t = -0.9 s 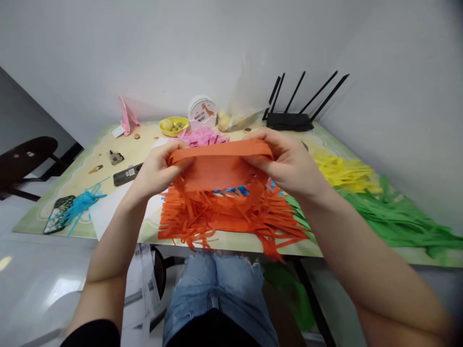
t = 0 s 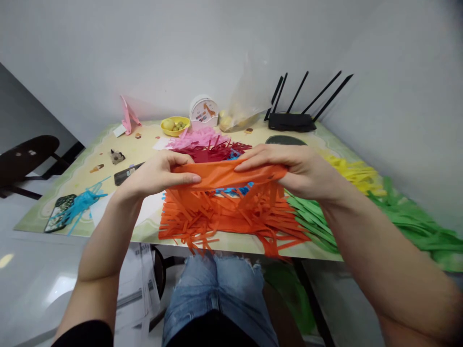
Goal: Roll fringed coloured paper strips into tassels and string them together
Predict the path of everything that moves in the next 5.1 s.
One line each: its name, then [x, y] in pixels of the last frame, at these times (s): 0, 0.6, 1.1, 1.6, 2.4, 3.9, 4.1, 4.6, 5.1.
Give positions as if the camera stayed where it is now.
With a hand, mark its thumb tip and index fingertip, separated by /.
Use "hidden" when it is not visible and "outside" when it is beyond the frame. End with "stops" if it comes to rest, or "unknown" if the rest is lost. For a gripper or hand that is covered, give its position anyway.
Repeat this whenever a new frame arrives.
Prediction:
orange fringed paper strip: [223, 173] [213, 176] [218, 179] [218, 178] [219, 182] [217, 187] [213, 190] [209, 189] [209, 174]
left hand: [203, 180]/[195, 182] [197, 176]/[190, 184] [191, 182]/[196, 185] [200, 182]/[198, 177] [196, 188]/[203, 186] [198, 191]/[204, 193] [199, 194]/[202, 196] [206, 190]/[208, 195] [204, 174]/[209, 172]
right hand: [259, 174]/[239, 176] [224, 179]/[243, 181] [244, 181]/[240, 186] [237, 181]/[232, 170] [243, 184]/[238, 184] [237, 190]/[229, 189] [238, 193]/[225, 196] [234, 197]/[219, 188] [211, 175]/[209, 182]

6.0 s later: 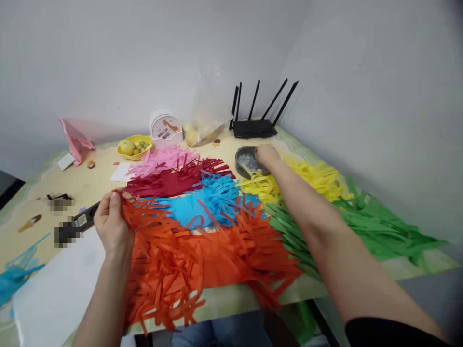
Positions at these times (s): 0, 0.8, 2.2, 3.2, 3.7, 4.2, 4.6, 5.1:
orange fringed paper strip: [129, 206] [174, 213] [178, 253] [163, 253] [176, 242] [160, 268] [164, 270] [165, 275]
left hand: [118, 191]/[121, 191] [170, 214]/[171, 214] [175, 253]/[176, 258] [168, 246]/[167, 239] [179, 253]/[173, 243] [164, 283]/[154, 277] [160, 282]/[151, 288] [170, 301]/[151, 294]

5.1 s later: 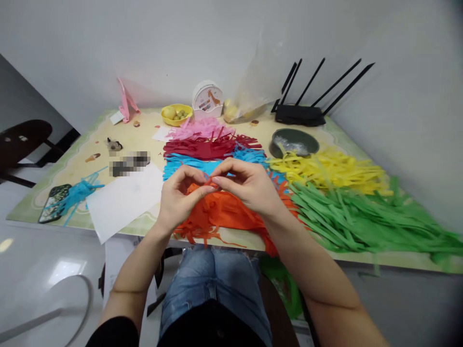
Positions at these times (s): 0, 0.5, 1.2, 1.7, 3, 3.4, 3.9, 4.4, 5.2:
orange fringed paper strip: [211, 181] [196, 174] [102, 150] [130, 157] stops
blue fringed paper strip: [210, 167] [210, 167] [210, 167] [210, 167] [221, 164] [199, 141] [129, 88] [199, 131] [346, 88]
orange fringed paper strip: hidden hidden hidden hidden [204, 194] [189, 180] [149, 145] [143, 166] [199, 161]
left hand: [217, 188]/[203, 184] [200, 178]/[190, 179] [127, 139]/[123, 143] [215, 176]/[218, 176] [199, 158]/[198, 158] [174, 129]/[171, 134] [93, 61]/[89, 68] [182, 142]/[184, 138] [246, 175]/[249, 181]
right hand: [211, 181]/[211, 180] [201, 167]/[203, 169] [225, 163]/[221, 163] [234, 187]/[230, 182] [213, 183]/[212, 172] [213, 183]/[208, 170] [235, 162]/[231, 154] [189, 150]/[194, 123] [340, 78]/[339, 79]

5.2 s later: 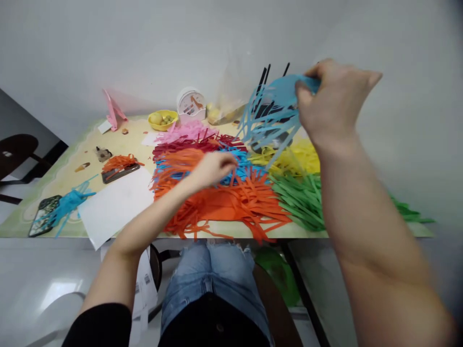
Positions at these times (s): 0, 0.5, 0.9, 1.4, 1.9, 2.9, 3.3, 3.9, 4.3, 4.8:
blue fringed paper strip: [286, 93] [227, 149] [219, 147] [214, 162] [208, 174] [214, 172] [210, 176] stops
orange fringed paper strip: [184, 162] [213, 192] stops
left hand: [227, 171]/[230, 176] [218, 149]/[219, 141] [202, 152]/[195, 155] [182, 171]/[190, 163] [199, 180]/[190, 181] [191, 175]/[198, 167] [191, 182]/[186, 183] [194, 180]/[189, 177] [190, 179]/[194, 177] [199, 184]/[194, 172]
right hand: [288, 84]/[289, 85] [234, 141]/[230, 143] [231, 142]/[234, 147] [252, 163]/[235, 160] [244, 187]/[220, 171] [233, 170]/[230, 167] [239, 177]/[232, 184] [231, 178]/[229, 177] [234, 178]/[226, 175] [232, 178]/[222, 167]

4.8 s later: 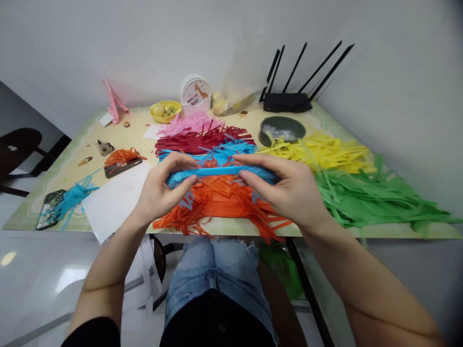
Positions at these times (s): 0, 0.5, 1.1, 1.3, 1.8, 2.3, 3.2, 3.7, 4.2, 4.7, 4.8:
blue fringed paper strip: [219, 172] [218, 175] [215, 178] [212, 186] [215, 189] [201, 154] [182, 138] [193, 140] [208, 140] [197, 152] [197, 154]
left hand: [202, 180]/[198, 167] [203, 177]/[199, 180] [195, 183]/[198, 184] [194, 193]/[196, 196] [202, 184]/[206, 189] [198, 152]/[204, 147] [178, 108]/[178, 111] [199, 125]/[197, 127] [211, 136]/[210, 140] [210, 133]/[202, 140] [207, 136]/[202, 141]
right hand: [240, 174]/[228, 162] [238, 176]/[231, 174] [236, 183]/[233, 182] [242, 189]/[228, 195] [229, 189]/[215, 178] [206, 153]/[204, 156] [267, 111]/[265, 108] [253, 116]/[256, 118] [211, 139]/[214, 138] [207, 138]/[209, 138] [206, 138]/[209, 138]

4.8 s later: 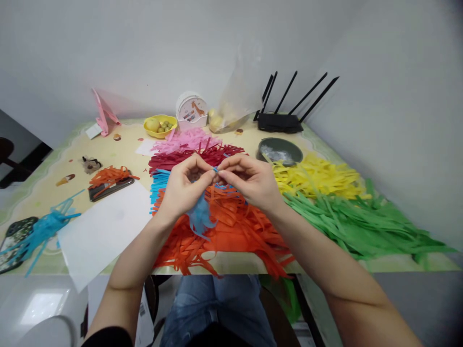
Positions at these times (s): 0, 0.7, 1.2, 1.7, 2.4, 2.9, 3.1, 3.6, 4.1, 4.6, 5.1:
blue fringed paper strip: [207, 193] [209, 189] [212, 188] [210, 192] [193, 198] [87, 188] [100, 187] stops
left hand: [219, 173]/[212, 177] [217, 173]/[214, 174] [212, 173]/[213, 175] [233, 178]/[218, 172] [183, 187]/[178, 179] [133, 172]/[130, 180] [182, 173]/[184, 176] [204, 211]/[202, 209] [201, 174]/[199, 169] [199, 167]/[198, 167] [192, 150]/[193, 149]
right hand: [217, 174]/[219, 172] [219, 171]/[219, 171] [219, 171]/[218, 170] [223, 172]/[224, 172] [224, 180]/[224, 175] [231, 162]/[228, 161] [217, 174]/[212, 175] [225, 194]/[223, 187] [209, 170]/[211, 167] [210, 165]/[211, 163] [193, 178]/[193, 171]

